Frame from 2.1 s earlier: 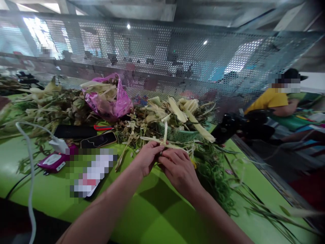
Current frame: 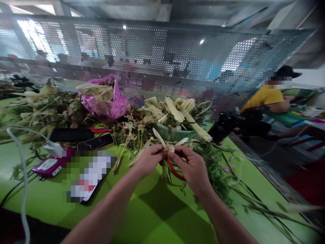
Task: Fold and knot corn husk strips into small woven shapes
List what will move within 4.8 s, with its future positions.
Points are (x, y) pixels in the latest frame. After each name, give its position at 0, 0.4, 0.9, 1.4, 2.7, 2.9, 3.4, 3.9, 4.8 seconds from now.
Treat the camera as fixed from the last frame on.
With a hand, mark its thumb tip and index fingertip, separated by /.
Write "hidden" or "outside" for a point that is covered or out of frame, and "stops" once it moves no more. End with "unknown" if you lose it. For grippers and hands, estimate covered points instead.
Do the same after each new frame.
knotted corn husk strips: (167, 148) (169, 150) (166, 148) (165, 148) (166, 153) (162, 157) (165, 150) (165, 151) (162, 157)
red and yellow handled scissors: (176, 167) (178, 168) (174, 164) (176, 165) (178, 168) (177, 170) (176, 168) (175, 168) (169, 167)
left hand: (170, 154)/(168, 158) (175, 156)/(171, 159) (172, 150)/(168, 156) (167, 150)/(164, 155) (172, 161)/(172, 165) (168, 162)/(165, 166) (166, 161)/(165, 159) (165, 162)/(163, 160) (166, 164)/(163, 163)
right hand: (170, 153)/(169, 151) (176, 149)/(178, 151) (174, 153)/(170, 153) (172, 151)/(171, 150) (171, 156)/(170, 154) (171, 156)/(162, 154) (171, 156)/(169, 156) (173, 157)/(168, 156) (172, 161)/(161, 157)

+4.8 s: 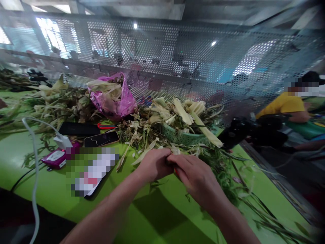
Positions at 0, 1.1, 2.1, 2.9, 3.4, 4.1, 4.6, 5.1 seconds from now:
knotted corn husk strips: (169, 159) (163, 146) (169, 148) (177, 152) (182, 157) (183, 162) (174, 153) (180, 155)
red and yellow handled scissors: (176, 171) (176, 166) (182, 169) (186, 171) (190, 173) (190, 173) (186, 171) (188, 174)
left hand: (172, 167)/(169, 166) (168, 143)/(164, 145) (175, 147)/(172, 156) (178, 150)/(175, 161) (186, 165)/(185, 171) (194, 175)/(186, 177) (174, 148)/(173, 155) (182, 153)/(186, 155)
right hand: (179, 165)/(168, 159) (166, 160)/(165, 160) (180, 152)/(179, 150) (182, 152)/(179, 153) (187, 150)/(190, 150) (185, 152)/(187, 152) (180, 155)/(183, 158) (183, 154)/(182, 152)

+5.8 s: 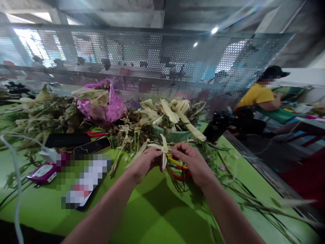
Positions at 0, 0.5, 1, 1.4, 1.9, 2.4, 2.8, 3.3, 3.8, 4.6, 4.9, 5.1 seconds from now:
knotted corn husk strips: (165, 150) (163, 148) (161, 148) (165, 150) (171, 153) (168, 156) (170, 155) (164, 149) (164, 153) (161, 150) (163, 150) (165, 149)
left hand: (164, 151)/(165, 157) (166, 149)/(164, 156) (163, 148)/(161, 152) (167, 151)/(168, 152) (173, 160)/(177, 160) (172, 161)/(175, 164) (178, 169)/(177, 172) (164, 148)/(166, 152) (167, 149)/(164, 156) (164, 147)/(161, 154) (165, 148)/(164, 152) (170, 152)/(168, 152)
right hand: (172, 148)/(174, 153) (172, 149)/(172, 154) (167, 153)/(171, 159) (169, 151)/(169, 146) (171, 149)/(174, 153) (171, 151)/(169, 147) (170, 151)/(172, 154) (171, 151)/(172, 152) (170, 151)/(171, 153) (165, 153)/(166, 157) (166, 151)/(166, 154) (170, 149)/(170, 150)

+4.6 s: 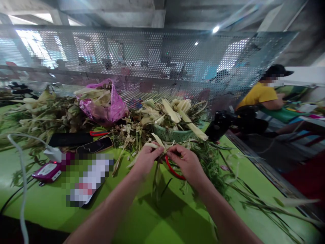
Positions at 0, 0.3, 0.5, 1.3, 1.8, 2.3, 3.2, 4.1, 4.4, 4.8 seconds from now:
knotted corn husk strips: (163, 149) (165, 149) (167, 149) (168, 151) (170, 153) (185, 185) (170, 156) (166, 147) (164, 148) (164, 150)
left hand: (167, 147)/(163, 153) (167, 147)/(166, 151) (172, 151)/(170, 151) (169, 154)/(170, 154) (174, 156)/(176, 155) (184, 180)/(186, 178) (175, 162)/(178, 158) (170, 150)/(169, 149) (166, 148)/(165, 153) (168, 150)/(167, 153)
right hand: (167, 152)/(168, 156) (169, 150)/(168, 153) (172, 148)/(172, 149) (172, 151)/(172, 152) (173, 149)/(173, 150) (176, 150)/(179, 151) (170, 152)/(172, 151) (173, 146)/(173, 151) (168, 151)/(170, 156) (169, 150)/(171, 156)

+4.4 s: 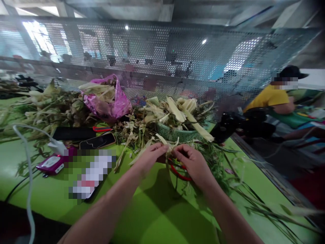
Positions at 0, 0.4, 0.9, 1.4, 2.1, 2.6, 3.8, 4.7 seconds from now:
left hand: (171, 148)/(169, 153) (173, 150)/(172, 153) (176, 155)/(179, 154) (176, 160)/(179, 161) (170, 147)/(169, 150) (167, 145)/(166, 145) (174, 150)/(171, 149) (171, 148)/(170, 148)
right hand: (173, 151)/(174, 155) (174, 150)/(175, 155) (175, 150)/(177, 151) (171, 153)/(174, 155) (171, 150)/(172, 155) (172, 149)/(171, 151) (172, 149)/(174, 152) (174, 148)/(174, 148)

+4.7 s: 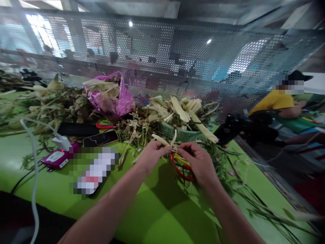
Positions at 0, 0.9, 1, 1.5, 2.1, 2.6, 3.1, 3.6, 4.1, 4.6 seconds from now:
knotted corn husk strips: (171, 146) (165, 143) (165, 144) (164, 144) (166, 145) (170, 147) (174, 149) (170, 149) (175, 148) (170, 148)
left hand: (176, 148)/(174, 148) (167, 143)/(167, 146) (168, 143)/(167, 146) (170, 146)/(167, 147) (169, 146)/(167, 147) (178, 151)/(176, 150) (179, 153)/(177, 152) (173, 152)/(173, 152) (181, 155)/(184, 153) (173, 152)/(174, 155)
right hand: (178, 148)/(178, 148) (164, 158)/(159, 152) (164, 158)/(160, 153) (166, 157)/(163, 155) (166, 158)/(161, 156) (176, 152)/(175, 152) (179, 150)/(180, 151) (176, 155)/(175, 152) (177, 149)/(183, 150) (178, 154)/(176, 153)

